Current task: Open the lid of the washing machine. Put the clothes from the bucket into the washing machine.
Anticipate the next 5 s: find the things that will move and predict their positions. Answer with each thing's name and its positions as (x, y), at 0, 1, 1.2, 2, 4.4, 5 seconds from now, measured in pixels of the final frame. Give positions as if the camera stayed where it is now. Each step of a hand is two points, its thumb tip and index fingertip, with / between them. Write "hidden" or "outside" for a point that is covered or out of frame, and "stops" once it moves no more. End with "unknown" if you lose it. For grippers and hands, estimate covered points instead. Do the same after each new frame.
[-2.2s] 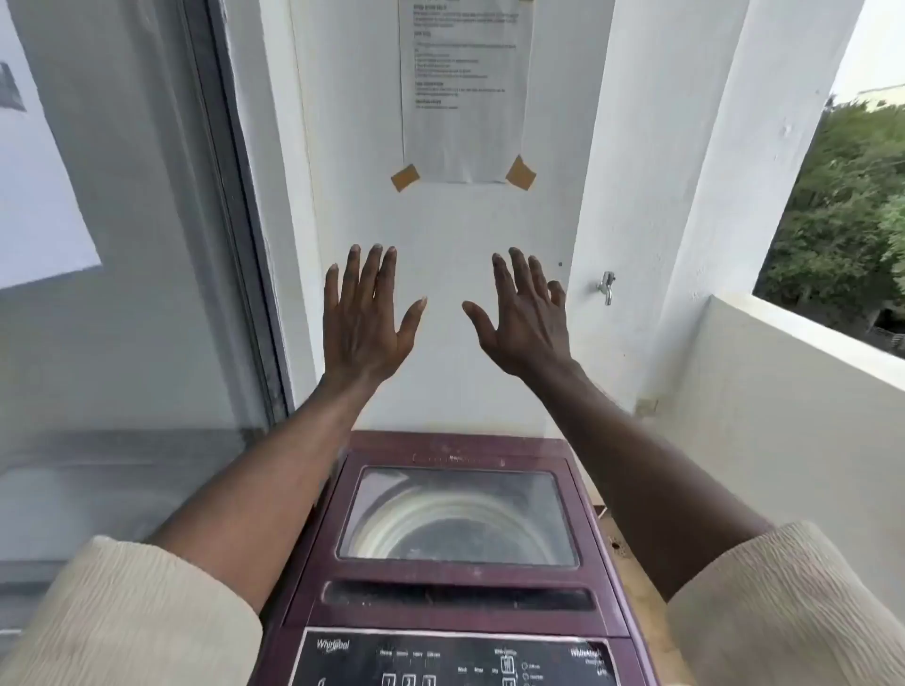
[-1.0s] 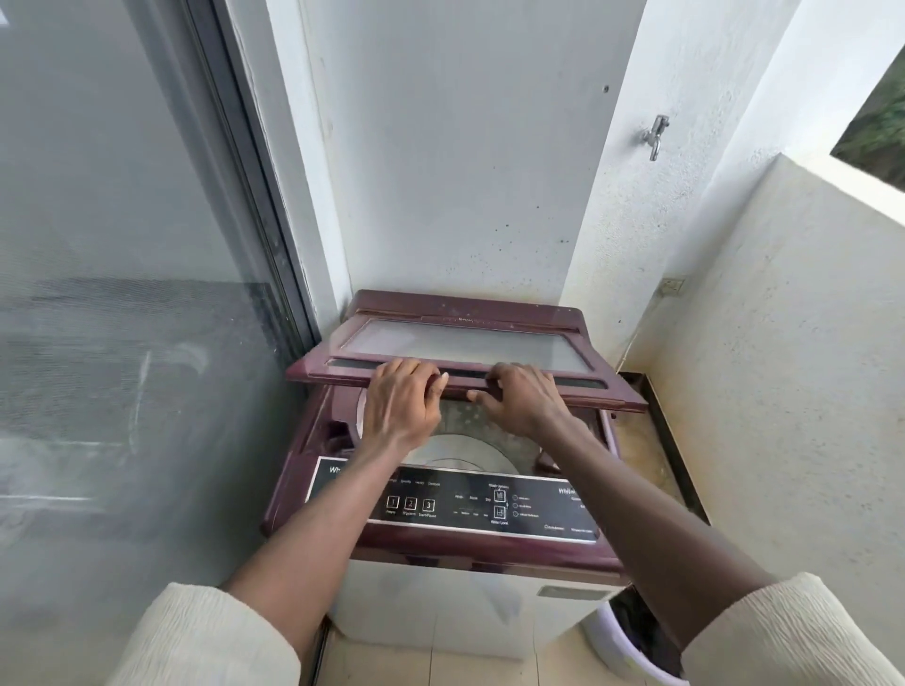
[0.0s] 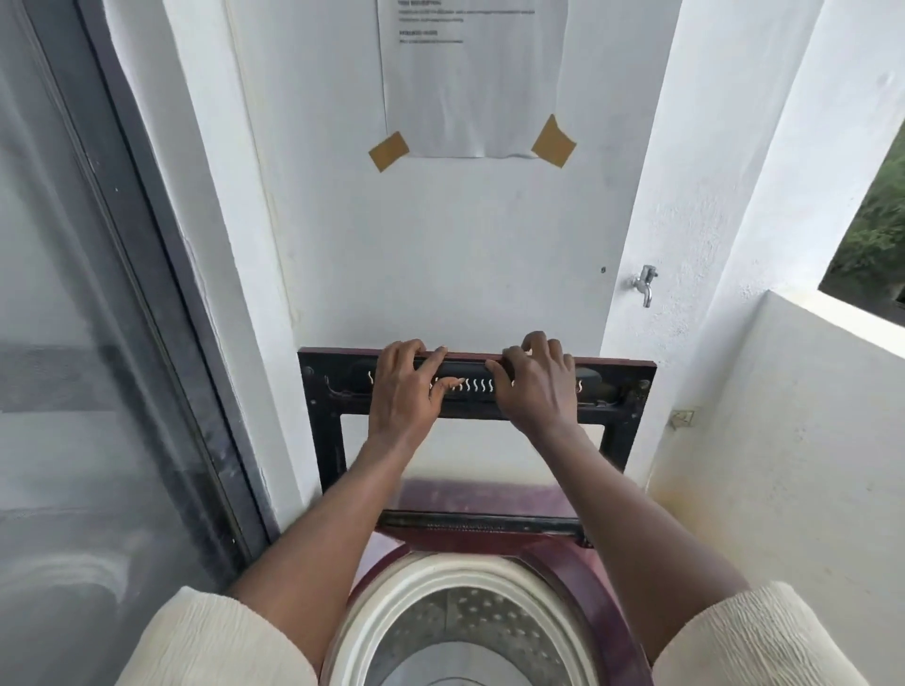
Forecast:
maroon washing machine lid with window: (474, 438) (463, 416) stops
bundle of black clothes: outside outside outside outside (878, 658) (488, 672)
left hand: (449, 378)/(436, 348) (451, 480)/(426, 429) (448, 598)/(426, 546) outside (771, 604)/(768, 571) (460, 682)/(440, 600)
right hand: (496, 360)/(512, 361) (487, 478)/(510, 426) (510, 615)/(533, 559) outside outside (493, 678)/(504, 594)

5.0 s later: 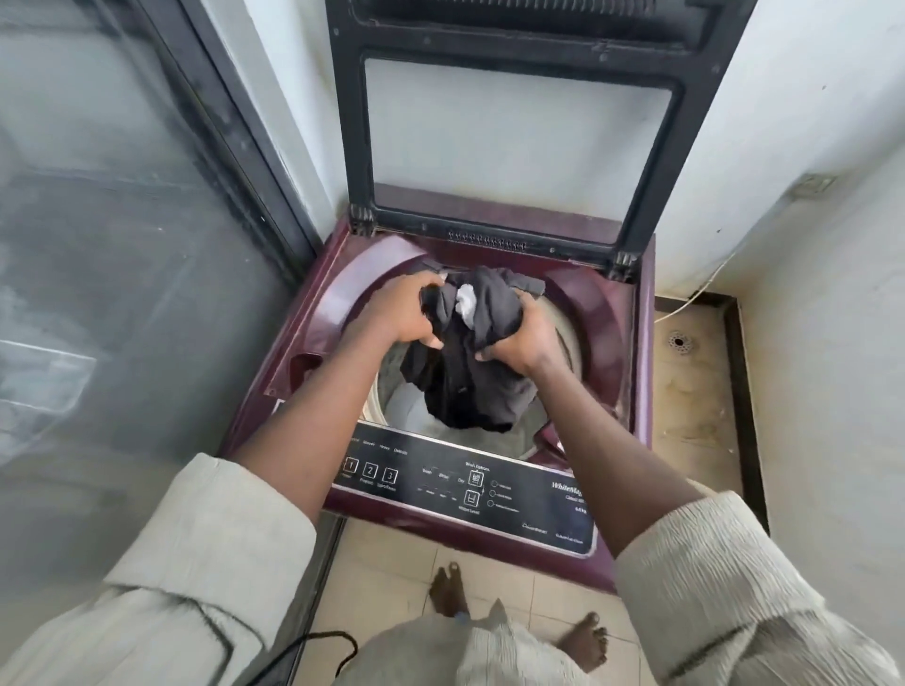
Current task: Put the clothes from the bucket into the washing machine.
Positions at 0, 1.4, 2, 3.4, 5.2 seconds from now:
bundle of black clothes: (470, 347) hidden hidden hidden (515, 424)
light blue denim garment: (663, 552) (663, 552) (666, 539) (744, 560) hidden
left hand: (445, 350)/(441, 292) (725, 602)/(713, 548) (654, 584)/(650, 518) (775, 557)/(757, 534) unknown
right hand: (475, 353)/(505, 299) (750, 597)/(761, 585) (664, 569)/(674, 556) (793, 574)/(813, 544) unknown

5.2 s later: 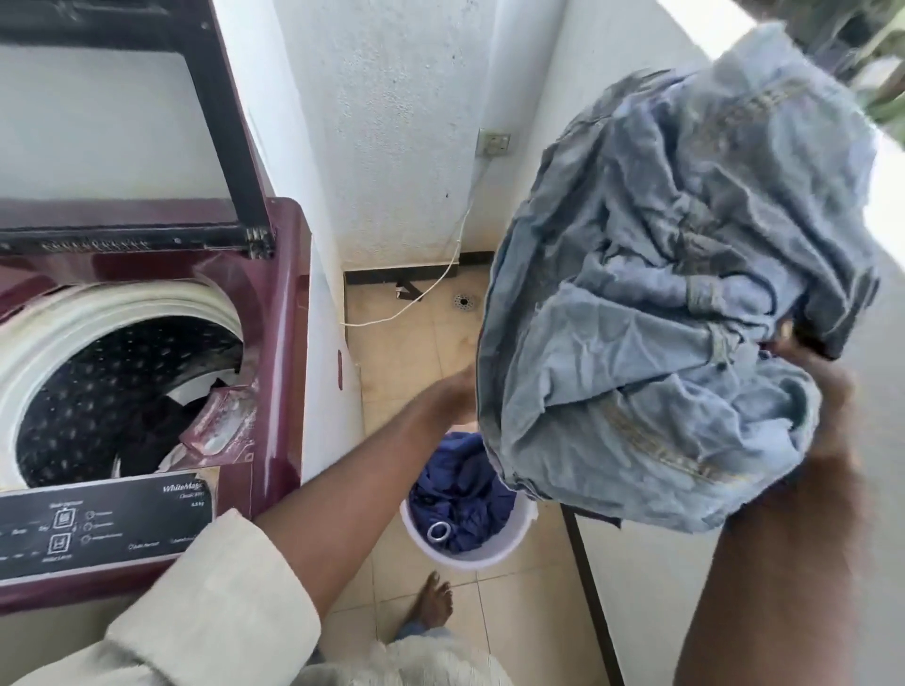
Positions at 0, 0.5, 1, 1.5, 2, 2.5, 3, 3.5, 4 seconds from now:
light blue denim garment: hidden (263, 329) (63, 311) (147, 398) (182, 419) stops
royal blue curtain: (461, 492) (461, 492) (461, 492) (461, 492) (461, 492) (461, 492) (475, 480) (481, 480) (445, 490)

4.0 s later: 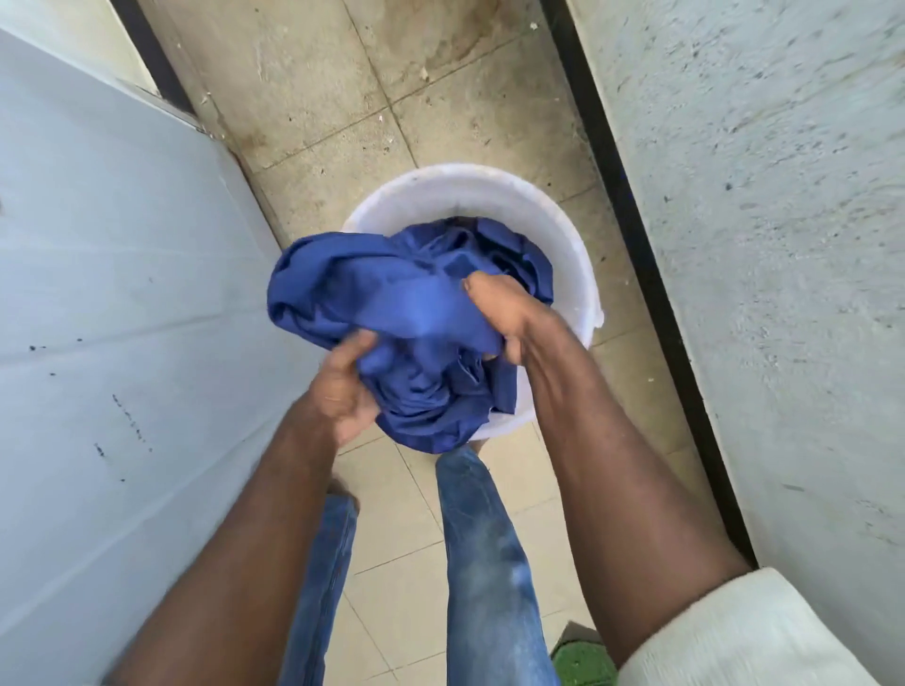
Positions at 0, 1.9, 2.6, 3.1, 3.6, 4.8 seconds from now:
royal blue curtain: (417, 325) hidden hidden hidden outside hidden

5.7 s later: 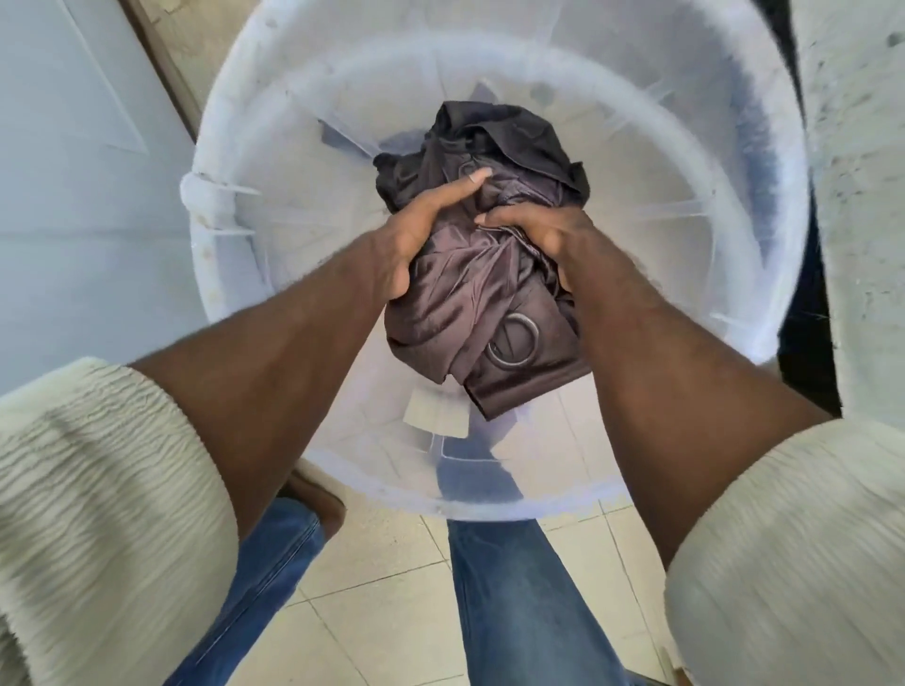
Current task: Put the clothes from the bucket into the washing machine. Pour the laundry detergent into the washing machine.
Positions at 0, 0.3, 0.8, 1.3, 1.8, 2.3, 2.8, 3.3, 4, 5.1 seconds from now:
brown satin curtain: (486, 255) (551, 252) hidden hidden hidden hidden hidden hidden hidden hidden
left hand: (497, 188)/(501, 217) (599, 89)/(553, 168) unknown
right hand: (474, 220)/(513, 230) (552, 149)/(596, 142) unknown

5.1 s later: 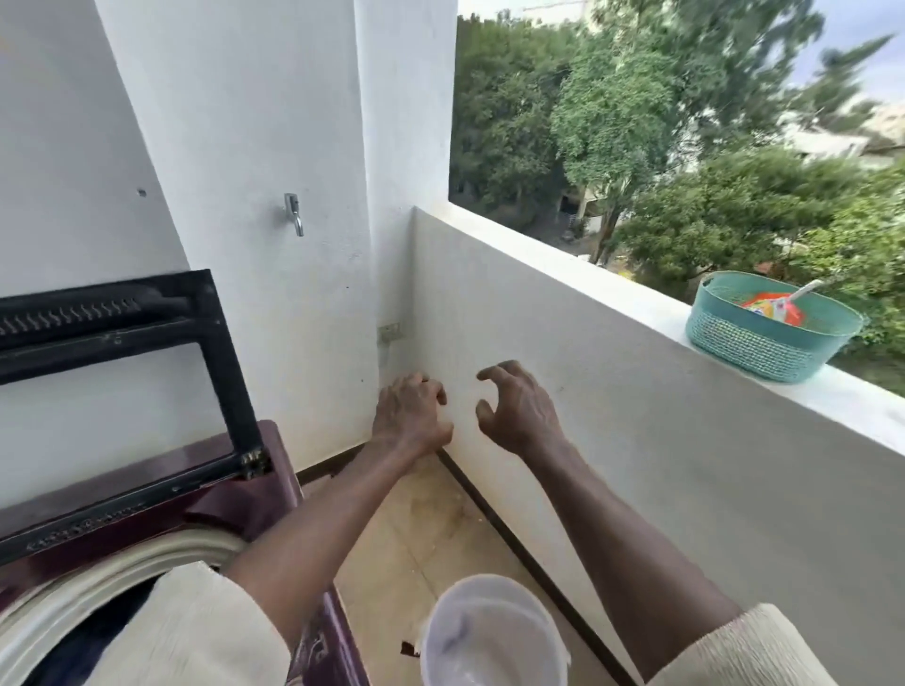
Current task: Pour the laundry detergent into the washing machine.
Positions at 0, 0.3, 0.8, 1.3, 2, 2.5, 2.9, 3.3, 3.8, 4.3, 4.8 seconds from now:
white plastic spoon: (796, 296) (796, 296) (814, 289) (795, 290) (777, 282) (777, 295) (781, 294) (786, 292) (791, 293) (807, 288) (808, 253)
orange detergent packet: (771, 310) (771, 310) (796, 313) (777, 320) (766, 311) (767, 314) (767, 314) (770, 311) (772, 312) stops
left hand: (451, 419)/(442, 402) (646, 356)/(633, 332) (804, 302)/(794, 286) (778, 302)/(783, 291) (759, 303)/(764, 295) (753, 305)/(759, 299) (750, 305)/(758, 301) (766, 305)/(760, 287) (768, 307)/(760, 287) (763, 308)/(759, 287) (722, 282)/(710, 258)
right hand: (482, 403)/(481, 374) (657, 348)/(651, 323) (829, 285)/(823, 285) (799, 286)/(811, 294) (782, 273)/(779, 271) (783, 293)/(783, 296) (785, 296)/(781, 305) (820, 281)/(811, 290) (824, 279)/(815, 287) (866, 280)/(865, 278) (871, 240)/(868, 240)

